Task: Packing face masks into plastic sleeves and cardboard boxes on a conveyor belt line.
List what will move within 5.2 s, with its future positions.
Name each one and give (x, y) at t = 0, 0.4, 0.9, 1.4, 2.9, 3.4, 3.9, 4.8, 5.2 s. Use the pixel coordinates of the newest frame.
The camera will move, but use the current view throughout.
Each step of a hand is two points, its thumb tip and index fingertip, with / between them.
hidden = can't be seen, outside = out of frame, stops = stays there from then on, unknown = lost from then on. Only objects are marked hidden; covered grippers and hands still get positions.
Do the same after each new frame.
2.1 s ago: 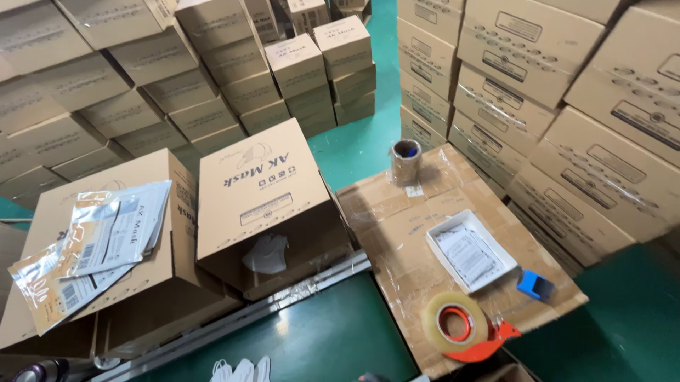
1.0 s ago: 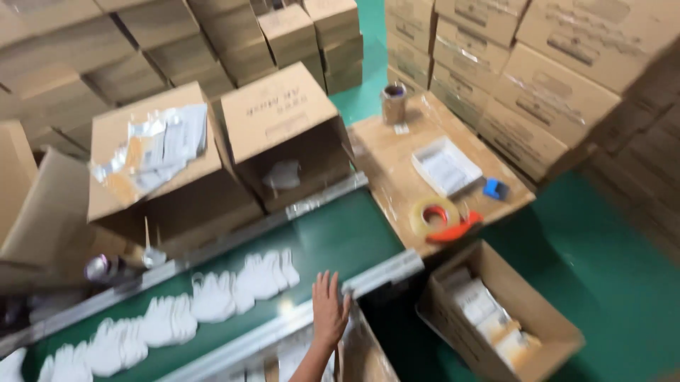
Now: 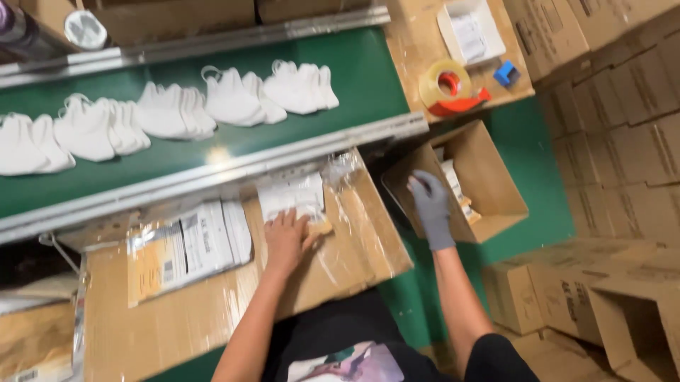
stack of white face masks: (301, 88) (277, 87) (240, 91) (147, 112) (178, 150) (207, 182) (209, 242) (252, 349) (282, 244)
left hand: (311, 230)/(302, 211) (254, 141)/(244, 129) (263, 158)/(255, 148) (143, 171)/(135, 167) (222, 187)/(185, 147) (206, 269)/(204, 269) (210, 239)/(196, 230) (261, 284)/(256, 269) (233, 266)/(221, 260)
right hand: (412, 182)/(414, 176) (285, 103)/(312, 99) (257, 107)/(284, 93) (178, 134)/(191, 112) (222, 173)/(202, 136) (235, 178)/(235, 158) (245, 215)/(240, 191) (288, 268)/(280, 249) (320, 213)/(312, 188)

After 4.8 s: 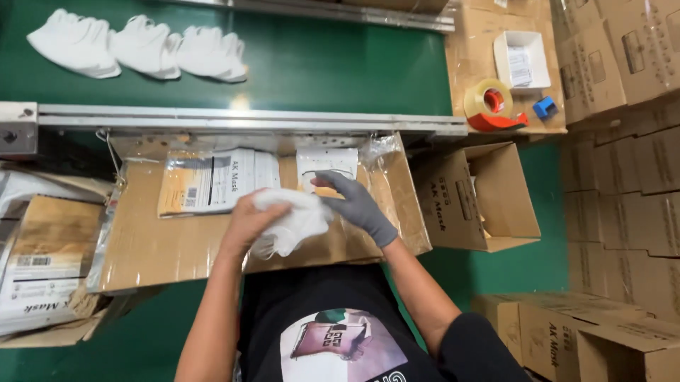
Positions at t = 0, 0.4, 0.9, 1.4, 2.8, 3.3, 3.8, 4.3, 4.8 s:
stack of white face masks: (291, 220) (347, 138) (326, 176) (326, 174) hidden hidden hidden hidden hidden
stack of white face masks: (212, 55) (212, 55) (212, 55) (212, 55) (212, 55) (212, 55) (212, 55) (305, 59) (349, 35)
AK Mask plastic sleeve: (212, 181) (212, 181) (212, 181) (219, 185) (304, 173) (303, 204) (312, 201) (342, 205) (342, 205)
left hand: (289, 203)/(287, 192) (264, 189)/(255, 180) (247, 188)/(242, 186) (249, 178)/(245, 180) (306, 194)/(303, 190) (296, 166)/(293, 166) (282, 159)/(277, 165) (275, 66)/(265, 63) (312, 61)/(298, 47)
right hand: (317, 198)/(313, 182) (360, 159)/(357, 140) (334, 176)/(333, 162) (332, 170)/(334, 156) (293, 181)/(292, 159) (309, 176)/(320, 169) (346, 185)/(356, 188) (308, 66)/(325, 66) (347, 55)/(349, 48)

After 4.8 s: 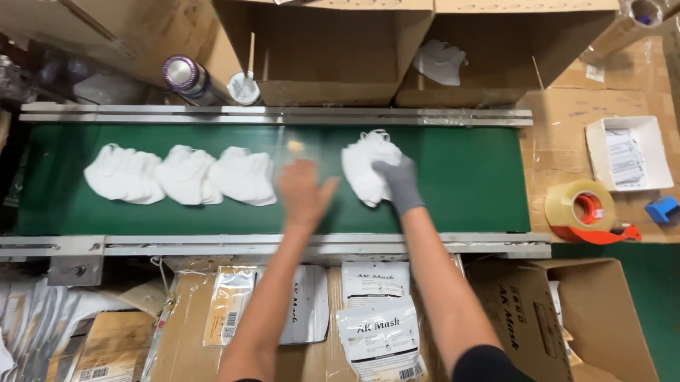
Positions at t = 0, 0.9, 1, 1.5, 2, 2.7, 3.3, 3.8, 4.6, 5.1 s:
stack of white face masks: (369, 168) (254, 180) (270, 200) (265, 223) (329, 196) (264, 317) (304, 317) hidden hidden hidden
AK Mask plastic sleeve: (266, 306) (266, 306) (266, 306) (266, 306) (266, 306) (233, 317) (271, 337) (260, 334) outside outside
left hand: (331, 182)/(314, 171) (265, 196)/(257, 185) (265, 218)/(254, 195) (270, 240)/(235, 207) (259, 320)/(257, 321) (280, 312)/(272, 301) (295, 342)/(295, 336) outside (258, 378)/(254, 365) (281, 378)/(275, 373)
right hand: (371, 164)/(373, 152) (287, 188)/(293, 155) (290, 199)/(295, 157) (281, 238)/(284, 205) (302, 225)/(305, 197) (282, 305)/(277, 292) (305, 323)/(326, 297) (313, 319)/(325, 290) outside/(299, 370) (295, 380)/(302, 364)

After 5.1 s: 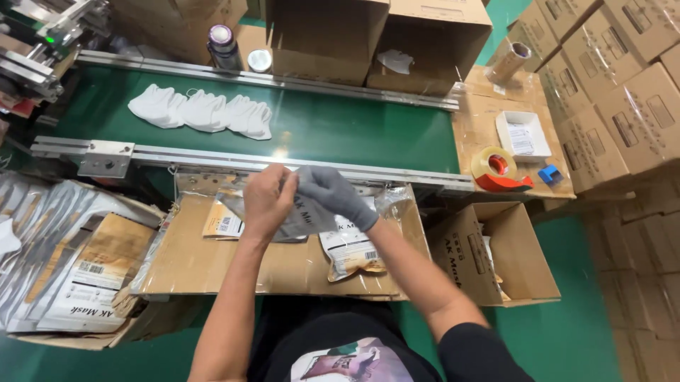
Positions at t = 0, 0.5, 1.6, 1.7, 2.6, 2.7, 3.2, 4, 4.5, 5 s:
stack of white face masks: (249, 117) (249, 117) (301, 93) (301, 87) (293, 87) (293, 85) (253, 107) (327, 68) (295, 153) (289, 172)
AK Mask plastic sleeve: (294, 210) (365, 173) (350, 215) stops
AK Mask plastic sleeve: (226, 221) (226, 221) (226, 221) (226, 221) (226, 221) (226, 221) (226, 221) (226, 221) (243, 194) (259, 176)
left hand: (293, 176)/(288, 179) (319, 213)/(313, 201) (256, 120)/(246, 117) (262, 122)/(261, 122) (190, 111)/(171, 105) (198, 115)/(190, 116) (258, 142)/(248, 121) (267, 207)/(266, 210) (257, 222)/(256, 220) (280, 191)/(280, 191)
right hand: (299, 194)/(302, 196) (371, 191)/(372, 182) (308, 115)/(316, 114) (306, 109)/(312, 108) (309, 110)/(313, 102) (302, 108)/(308, 99) (274, 135)/(268, 110) (300, 136)/(302, 126) (301, 174)/(301, 167) (291, 193)/(303, 177)

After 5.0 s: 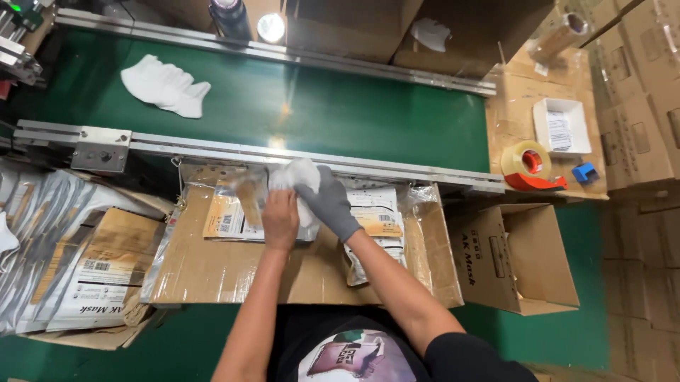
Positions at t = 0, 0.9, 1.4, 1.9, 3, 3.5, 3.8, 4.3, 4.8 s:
AK Mask plastic sleeve: (266, 199) (297, 225) (309, 238) (325, 209) (344, 210) stops
single white face mask: outside outside outside outside outside outside outside (238, 150) (424, 51)
left hand: (287, 192)/(286, 192) (294, 202)/(287, 189) (303, 197)/(299, 196) (286, 179)/(286, 179) (24, 239)/outside (59, 234)/(27, 233) (20, 268)/(6, 280) (231, 164)/(235, 155) (293, 184)/(290, 176)
right hand: (298, 192)/(311, 173) (301, 211)/(299, 199) (311, 211)/(306, 200) (352, 241)/(351, 233) unknown

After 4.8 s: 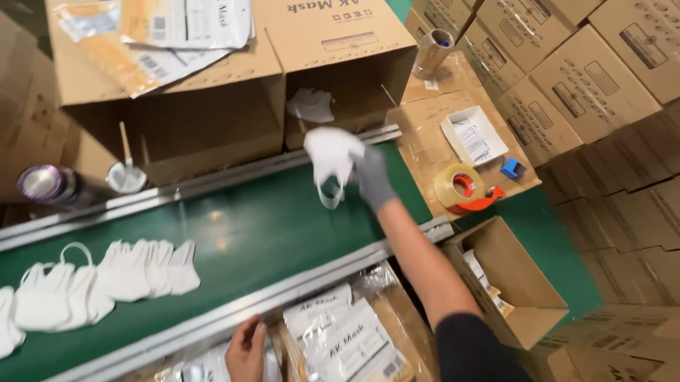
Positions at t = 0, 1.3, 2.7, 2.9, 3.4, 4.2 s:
stack of white face masks: (151, 270) (214, 246) (243, 262) (244, 264) (170, 292) (194, 292)
single white face mask: (333, 154) (293, 117) stops
left hand: (262, 328)/(254, 316) (183, 266)/(182, 269) (178, 293)/(160, 296) (77, 306)/(37, 317) (164, 316)/(140, 300) (198, 347)/(178, 336)
right hand: (351, 155)/(351, 151) (218, 245)/(219, 233) (246, 259)/(249, 247) (248, 258)/(250, 245) (191, 288)/(178, 258) (197, 295)/(187, 263)

